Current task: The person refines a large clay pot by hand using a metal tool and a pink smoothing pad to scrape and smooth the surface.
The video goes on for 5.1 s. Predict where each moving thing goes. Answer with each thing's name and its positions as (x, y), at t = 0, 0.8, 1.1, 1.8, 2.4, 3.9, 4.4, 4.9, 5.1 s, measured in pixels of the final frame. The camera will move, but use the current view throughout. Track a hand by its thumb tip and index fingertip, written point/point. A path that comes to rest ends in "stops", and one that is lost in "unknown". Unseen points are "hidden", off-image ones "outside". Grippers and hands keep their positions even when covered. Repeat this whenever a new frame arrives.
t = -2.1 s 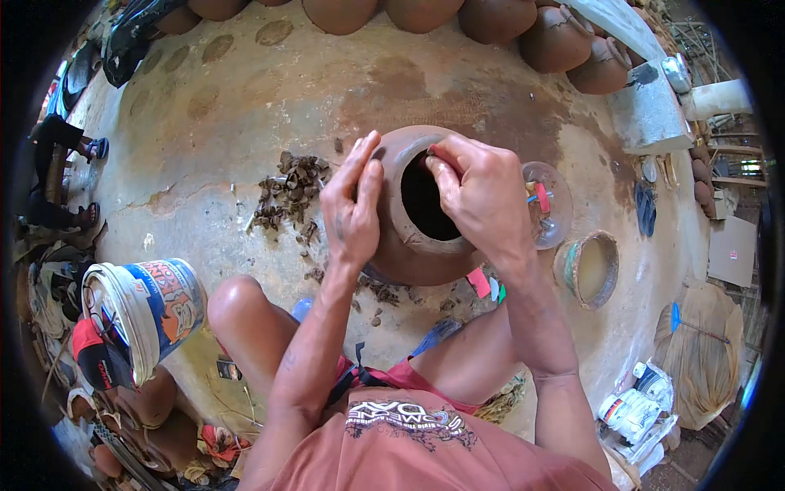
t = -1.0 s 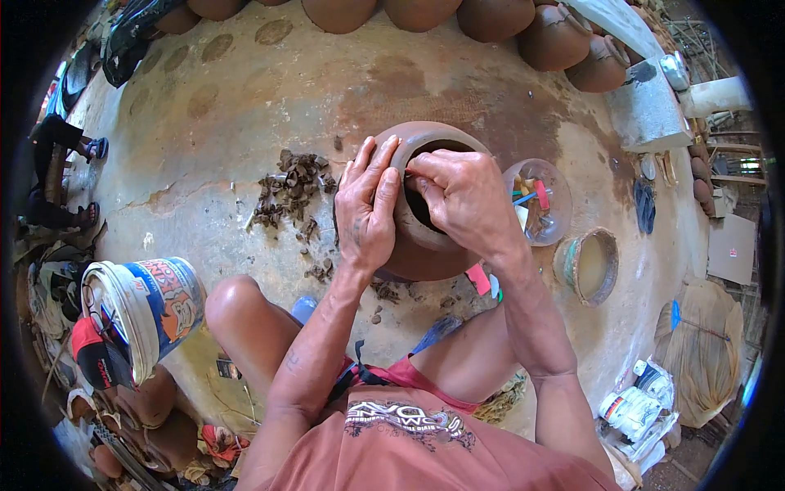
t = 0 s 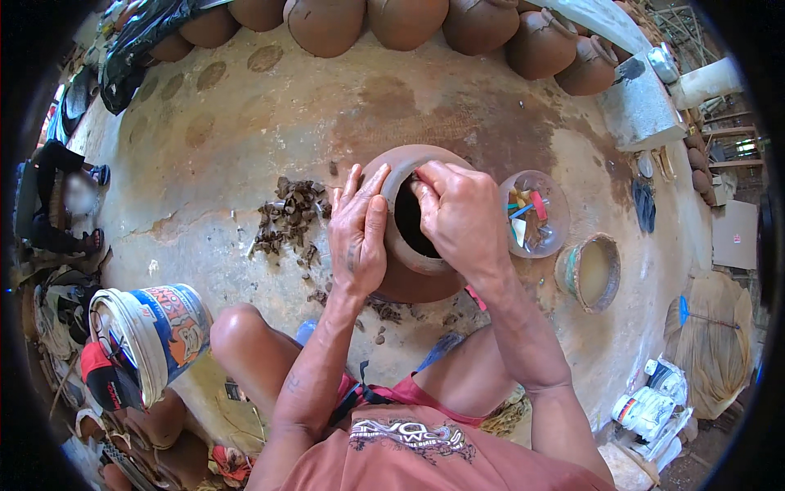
large brown clay pot: (415, 223) (419, 225) (421, 226) (426, 229) (437, 239) (415, 225) stops
small pink-red scraping pad: (415, 179) (400, 207) (398, 215) (411, 239) (490, 174) (452, 177) (455, 178) (442, 183) (454, 184)
right hand: (422, 183)/(422, 178) (409, 211)/(409, 209) (410, 218)/(407, 214) (420, 239)/(414, 234) (496, 189)/(493, 173) (441, 171)/(450, 182) (446, 175)/(453, 186) (432, 177)/(440, 189) (445, 176)/(452, 189)

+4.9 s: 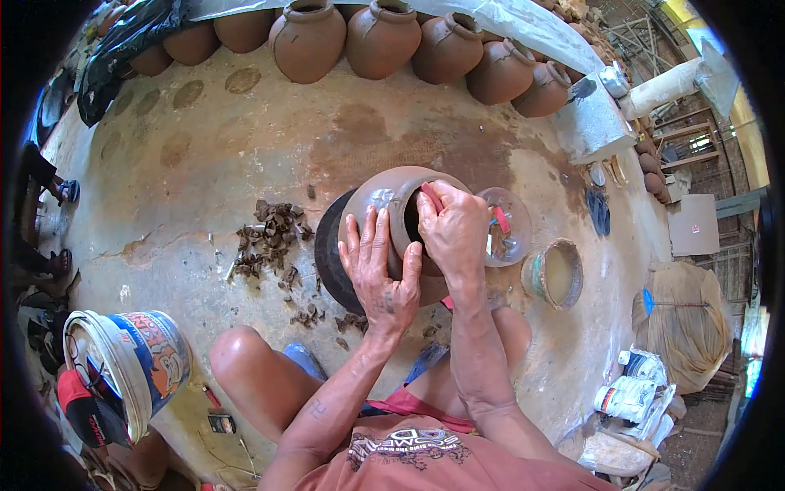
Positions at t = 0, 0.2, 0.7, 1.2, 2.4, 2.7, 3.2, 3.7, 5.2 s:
small pink-red scraping pad: (432, 196) (441, 197) (429, 196) (439, 193) (409, 212) (406, 221) (401, 235) hidden (392, 228)
right hand: (424, 191)/(430, 202) (433, 191)/(439, 202) (422, 189)/(427, 195) (432, 188)/(436, 194) (414, 217)/(412, 211) (409, 212)/(408, 207) (407, 237)/(408, 233) (416, 235)/(410, 228) (399, 235)/(396, 227)

